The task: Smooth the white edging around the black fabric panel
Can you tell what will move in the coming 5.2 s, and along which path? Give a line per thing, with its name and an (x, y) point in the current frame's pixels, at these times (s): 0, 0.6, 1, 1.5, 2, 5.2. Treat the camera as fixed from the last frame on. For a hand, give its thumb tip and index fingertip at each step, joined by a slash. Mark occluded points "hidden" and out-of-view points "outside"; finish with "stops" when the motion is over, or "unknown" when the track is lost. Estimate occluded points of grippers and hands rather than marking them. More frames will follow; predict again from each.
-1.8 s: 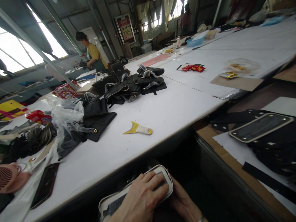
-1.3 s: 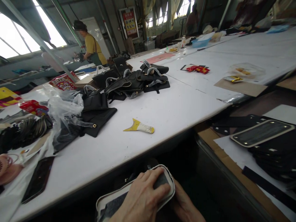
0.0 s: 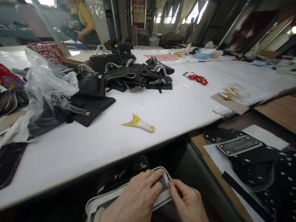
black fabric panel with white edging: (129, 197) (128, 192) (131, 190) (137, 191) (136, 189) (133, 206)
left hand: (154, 199)/(163, 194) (166, 196)/(167, 183) (160, 196)/(167, 184) (148, 197)/(164, 189) (150, 198)/(163, 188) outside/(101, 194)
right hand: (168, 183)/(165, 188) (169, 178)/(168, 190) (168, 178)/(164, 187) (169, 184)/(163, 179) (170, 188)/(164, 175) (159, 192)/(152, 177)

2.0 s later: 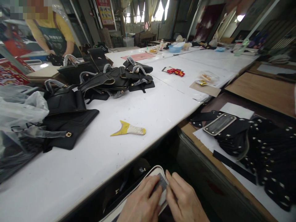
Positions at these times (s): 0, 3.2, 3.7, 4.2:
black fabric panel with white edging: (138, 200) (138, 219) (136, 215) (138, 217)
left hand: (154, 204)/(164, 189) outside/(102, 220) outside/(100, 218) outside/(95, 216)
right hand: (170, 186)/(163, 175) (159, 196)/(152, 181) unknown

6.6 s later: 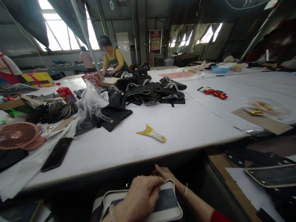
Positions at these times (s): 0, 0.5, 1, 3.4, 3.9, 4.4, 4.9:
black fabric panel with white edging: (142, 202) (141, 205) (140, 208) (123, 212) (117, 213) (133, 209) (138, 210)
left hand: (159, 189)/(167, 189) (160, 198)/(166, 197) (160, 203)/(167, 194) unknown
right hand: (153, 165)/(154, 174) (167, 181)/(167, 186) (164, 184)/(169, 193) (111, 192)/(109, 196) (102, 195)/(100, 200) (108, 196)/(106, 191) (128, 192)/(125, 185)

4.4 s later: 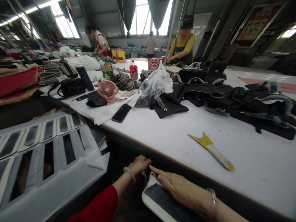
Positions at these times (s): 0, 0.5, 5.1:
black fabric panel with white edging: (170, 205) (183, 216) (187, 212)
left hand: (155, 157)/(153, 162) (165, 184)/(163, 181) outside
right hand: (157, 175)/(151, 167) (180, 191)/(169, 177) outside

